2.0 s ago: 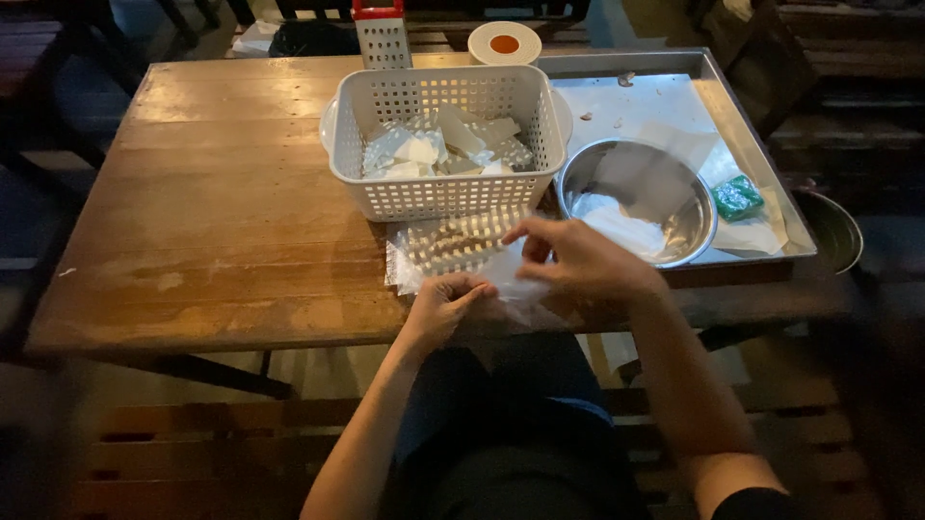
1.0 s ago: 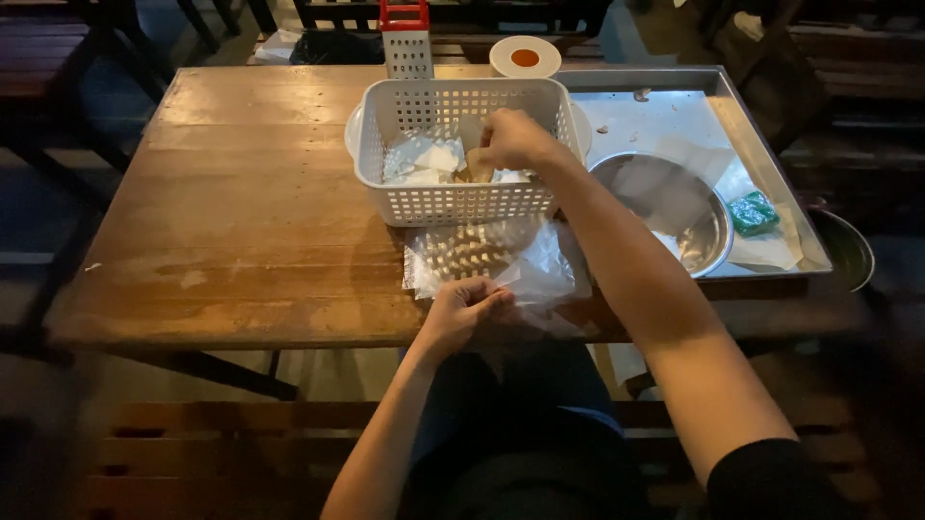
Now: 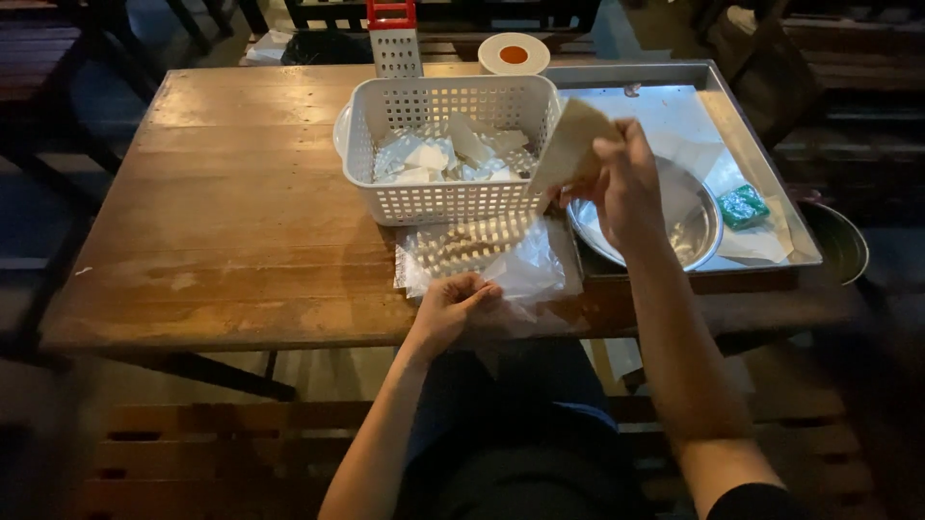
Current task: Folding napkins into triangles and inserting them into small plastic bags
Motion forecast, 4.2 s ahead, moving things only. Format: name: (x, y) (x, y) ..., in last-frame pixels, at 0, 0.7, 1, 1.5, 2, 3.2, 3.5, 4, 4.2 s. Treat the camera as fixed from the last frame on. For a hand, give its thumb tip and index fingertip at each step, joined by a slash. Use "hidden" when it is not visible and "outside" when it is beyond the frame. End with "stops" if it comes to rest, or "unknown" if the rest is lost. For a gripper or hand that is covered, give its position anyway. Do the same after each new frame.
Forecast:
small clear plastic bag: (517, 282) (517, 283) (517, 286) (514, 288) (511, 292) (511, 298) (510, 302) (500, 311) (501, 310)
triangular folded napkin: (569, 144) (580, 232) (564, 243) (542, 254) (535, 264) (522, 287) (516, 294) (494, 318) (493, 319)
right hand: (601, 143)/(598, 131) (578, 246)/(576, 220) (570, 261)/(572, 244) (567, 266)/(556, 235) (560, 269)/(554, 242) (550, 258)/(550, 238) (540, 263)/(547, 254) (516, 283)/(519, 274) (515, 290)/(518, 277)

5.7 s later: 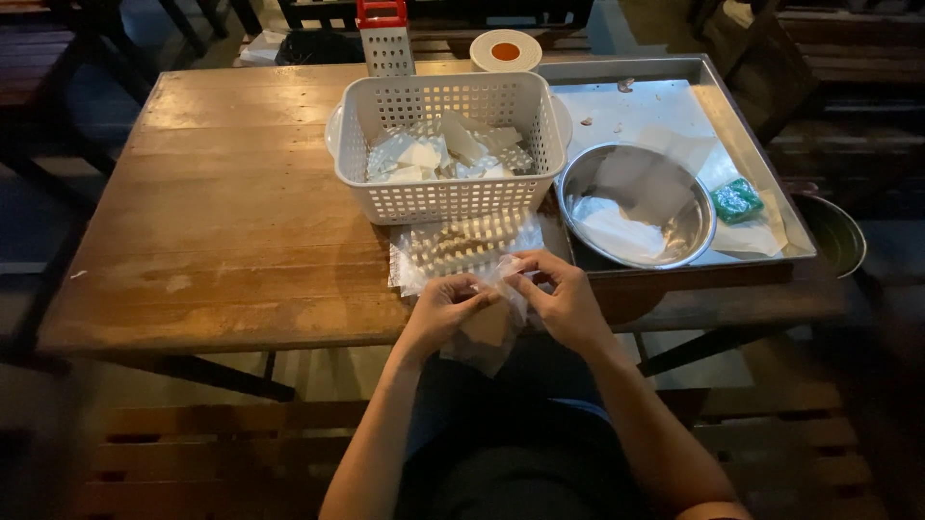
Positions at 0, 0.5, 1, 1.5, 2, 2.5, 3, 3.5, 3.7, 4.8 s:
small clear plastic bag: (491, 312) (506, 293) (505, 298) (485, 305) (494, 264) (482, 256) (486, 253) stops
triangular folded napkin: (486, 322) (485, 319) (483, 326) (457, 326) (471, 266) (469, 251) (469, 245) hidden hidden hidden
left hand: (494, 297)/(493, 299) (495, 298)/(496, 296) (491, 305)/(493, 304) (486, 305)/(492, 299) (471, 226)/(450, 203) (487, 285)/(468, 239) (488, 297)/(486, 257) (480, 304)/(486, 262) (484, 301)/(487, 260) (502, 299)/(481, 252)
right hand: (512, 279)/(511, 274) (567, 236)/(561, 236) (546, 280)/(555, 242) (546, 296)/(540, 278) (545, 243)/(554, 240) (546, 248)/(541, 241) (529, 268)/(541, 237) (495, 282)/(496, 258) (497, 273)/(511, 255) (598, 234)/(606, 227)

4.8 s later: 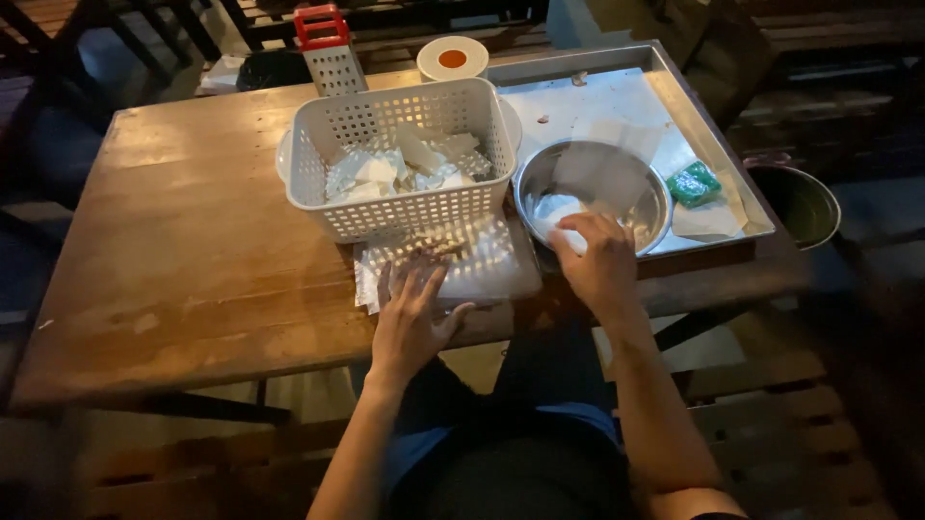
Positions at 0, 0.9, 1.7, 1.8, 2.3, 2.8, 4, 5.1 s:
small clear plastic bag: (585, 220) (598, 197) (490, 313) (485, 319) (476, 344) (465, 342) (466, 325) (460, 338)
left hand: (469, 307)/(442, 263) (465, 306)/(437, 259) (466, 294)/(479, 267) (474, 303)/(480, 271) (462, 342)/(475, 323) (450, 312)/(458, 319) stops
right hand: (557, 233)/(564, 226) (580, 213)/(585, 205) (454, 368)/(452, 364) (449, 386)/(449, 382) (493, 326)/(487, 287) (482, 310)/(486, 320) (488, 283)/(490, 268) (401, 188)/(406, 190)

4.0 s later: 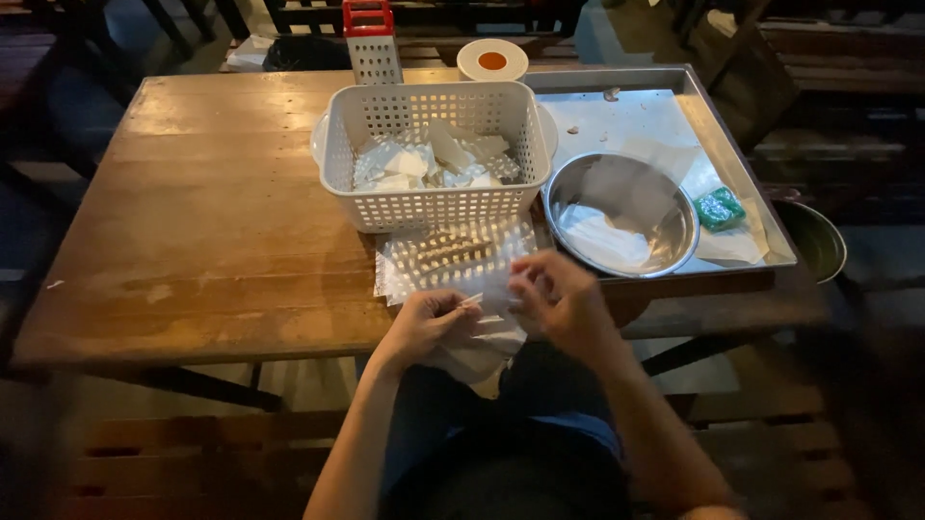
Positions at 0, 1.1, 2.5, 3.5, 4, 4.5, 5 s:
small clear plastic bag: (484, 325) (475, 338) stops
triangular folded napkin: (449, 146) (443, 139) (477, 149) (467, 133) (527, 180) (534, 293) (520, 299)
right hand: (514, 284)/(517, 270) (428, 183)/(432, 186) (495, 127)/(497, 121) (482, 117)/(482, 110) (553, 169)/(543, 169) (543, 305)/(547, 287) (532, 309)/(538, 285)

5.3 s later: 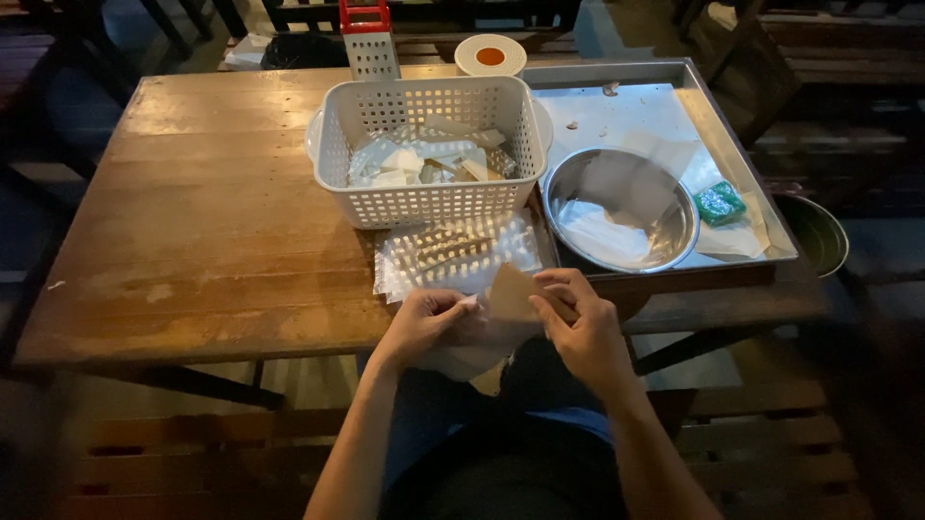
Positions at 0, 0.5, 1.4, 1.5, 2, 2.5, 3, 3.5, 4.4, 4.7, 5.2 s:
small clear plastic bag: (474, 337) (472, 336) (472, 338) (471, 338) (483, 311) (470, 327) (478, 314) (474, 304) (475, 262) (463, 263) (461, 258)
triangular folded napkin: (513, 296) (506, 312) (483, 324) (480, 325) (483, 305) (466, 331) (465, 328) (460, 323) (456, 261) (452, 255) hidden
left hand: (471, 304)/(480, 310) (468, 300)/(478, 305) (467, 299)/(479, 305) (465, 296)/(480, 303) (473, 318)/(481, 311) (474, 316)/(478, 313) (475, 317)/(481, 312) (463, 306)/(466, 303) (418, 249)/(409, 228) (401, 241)/(391, 216) (497, 278)/(485, 242)
right hand: (532, 302)/(536, 280) (535, 314)/(521, 291) (504, 307)/(506, 297) (500, 309)/(501, 300) (519, 266)/(518, 256) (495, 293)/(495, 288) (526, 282)/(532, 279) (543, 323)/(532, 287) (503, 289)/(497, 252) (512, 290)/(517, 246) (595, 257)/(602, 229)

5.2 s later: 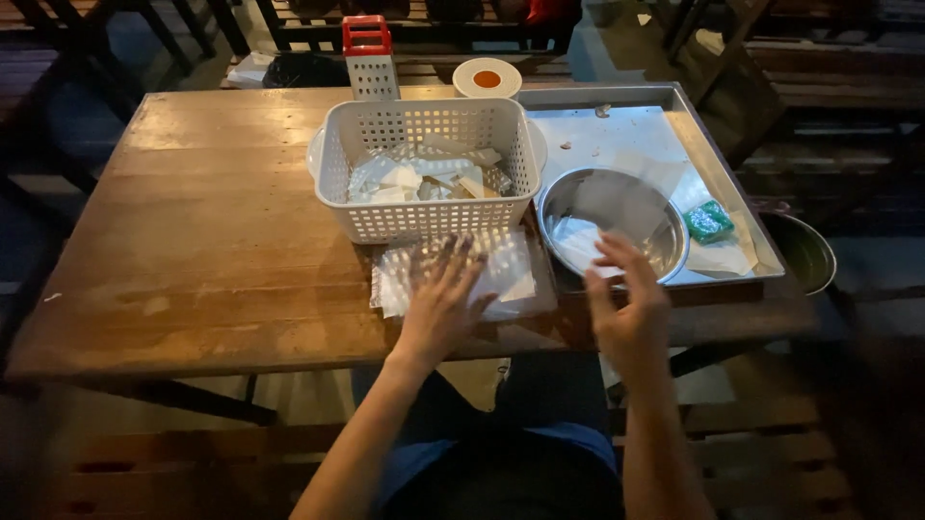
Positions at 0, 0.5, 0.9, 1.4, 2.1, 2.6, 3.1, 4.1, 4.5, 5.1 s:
small clear plastic bag: hidden hidden (612, 231) (611, 231) (607, 234) (549, 252) (499, 311) (489, 328) (484, 336) (486, 317)
left hand: (494, 292)/(481, 257) (507, 308)/(500, 262) (510, 314)/(496, 265) (508, 315)/(495, 269) (510, 315)/(496, 268) (465, 280)/(517, 287) (503, 310)/(510, 291) (483, 322)/(486, 322) (480, 327)/(482, 320) (474, 322)/(481, 326)
right hand: (589, 273)/(596, 245) (584, 264)/(589, 249) (594, 247)/(596, 246) (592, 248)/(593, 245) (602, 237)/(597, 240) (536, 297)/(534, 288) (475, 394)/(482, 387) (513, 309)/(514, 306) (520, 295)/(515, 291) (500, 277)/(500, 273)

